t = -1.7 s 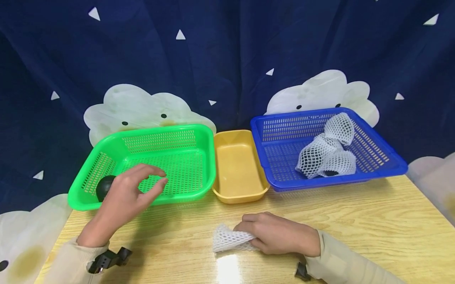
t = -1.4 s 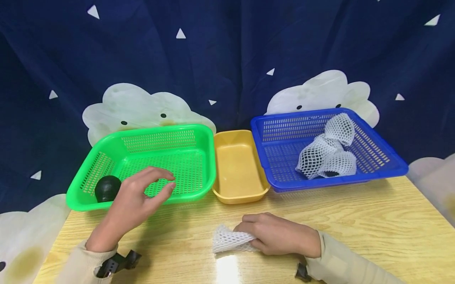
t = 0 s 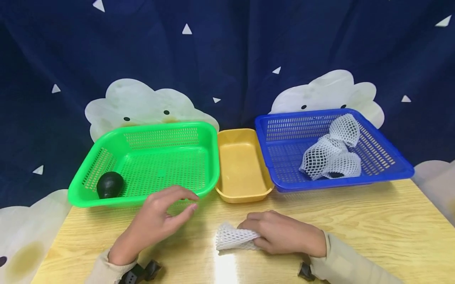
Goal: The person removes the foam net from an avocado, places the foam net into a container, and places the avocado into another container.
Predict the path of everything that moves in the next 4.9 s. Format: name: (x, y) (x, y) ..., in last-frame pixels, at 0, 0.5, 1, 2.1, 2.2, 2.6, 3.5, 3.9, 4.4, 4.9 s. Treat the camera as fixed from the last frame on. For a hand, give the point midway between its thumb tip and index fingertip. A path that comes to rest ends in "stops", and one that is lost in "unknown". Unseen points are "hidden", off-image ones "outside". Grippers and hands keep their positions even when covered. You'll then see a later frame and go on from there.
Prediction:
white foam net sleeve: (237, 237) (238, 234) (241, 221) (253, 182) (251, 180) (245, 163) (236, 145) (233, 143) (232, 136) (229, 136)
left hand: (199, 205) (206, 212) (209, 214) (217, 220) stops
right hand: (248, 234) (247, 232) (253, 223) (263, 185) (262, 180) (259, 162) (247, 146) (245, 144) (245, 139) (243, 138)

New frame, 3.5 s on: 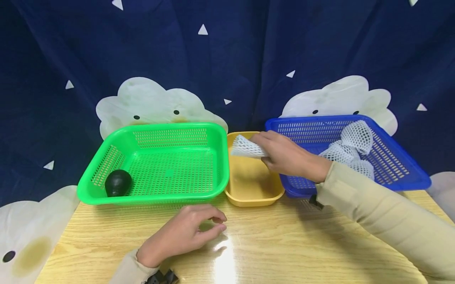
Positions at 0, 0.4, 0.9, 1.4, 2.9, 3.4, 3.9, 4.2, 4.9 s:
white foam net sleeve: (250, 148) (247, 145) (246, 138) (242, 139) hidden (235, 149) (247, 164) stops
left hand: (227, 225) (227, 224) (228, 225) (228, 225) (230, 231) (231, 232) stops

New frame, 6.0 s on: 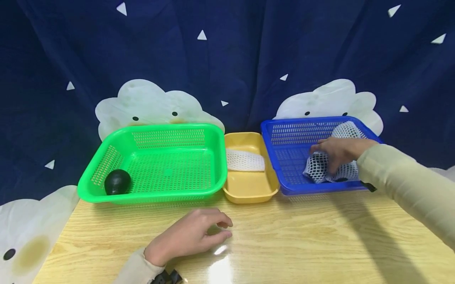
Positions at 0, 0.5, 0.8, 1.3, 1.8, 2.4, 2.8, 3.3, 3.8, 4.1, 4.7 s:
white foam net sleeve: (318, 166) (318, 166) (318, 166) (314, 169) (312, 169) (310, 168) (309, 167) (305, 164) (298, 160) (298, 161) (291, 160)
dark avocado: (318, 167) (318, 167) (318, 167) (315, 170) (313, 170) (311, 169) (311, 167) (307, 163) (300, 160) (299, 160) (292, 159)
right hand: (321, 167) (317, 168) (315, 171) (314, 172) (313, 174) (312, 173) (312, 169) (306, 164) (297, 159) (297, 159) (290, 159)

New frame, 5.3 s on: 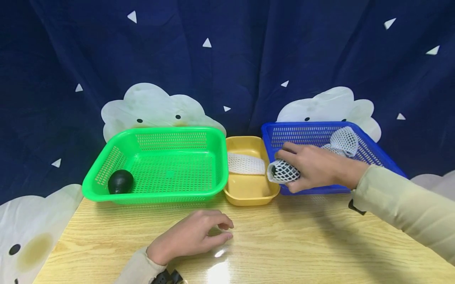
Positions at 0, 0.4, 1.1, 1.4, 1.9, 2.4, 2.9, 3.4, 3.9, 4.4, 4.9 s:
white foam net sleeve: (284, 171) (276, 187) (265, 210) (259, 220) (251, 228) (247, 230) (243, 230) stops
dark avocado: (286, 171) (276, 187) (266, 210) (260, 220) (252, 228) (247, 230) (243, 230) (238, 231) stops
left hand: (235, 232) (234, 232) (234, 232) (234, 232) (235, 232) (234, 231) (233, 227) (231, 223) (231, 223) (234, 223) (237, 228)
right hand: (283, 173) (274, 188) (263, 211) (255, 221) (246, 232) (242, 234) (238, 234) (231, 234) (230, 234) (230, 234) (234, 236)

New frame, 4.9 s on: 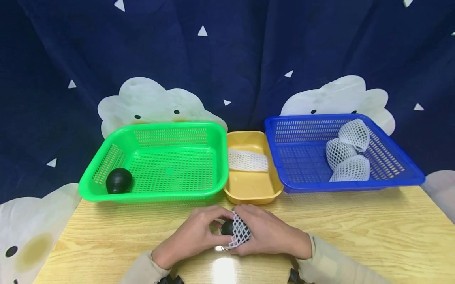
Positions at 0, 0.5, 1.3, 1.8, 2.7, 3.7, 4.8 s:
right hand: (234, 237) (236, 238) (241, 235) (243, 232) (239, 234) (239, 236) (243, 229)

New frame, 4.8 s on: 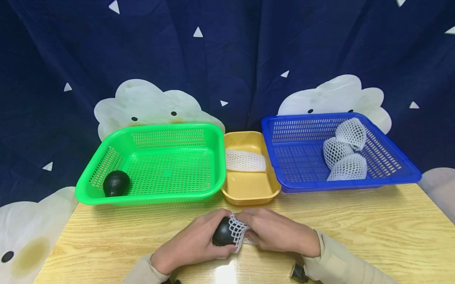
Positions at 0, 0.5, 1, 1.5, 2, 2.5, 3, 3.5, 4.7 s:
dark avocado: (226, 232) (224, 232) (219, 229) (216, 226) (208, 219) (201, 213) (194, 204) (195, 194) (178, 179)
left hand: (238, 234) (235, 232) (230, 229) (227, 224) (221, 218) (215, 212) (208, 202) (208, 192) (189, 174)

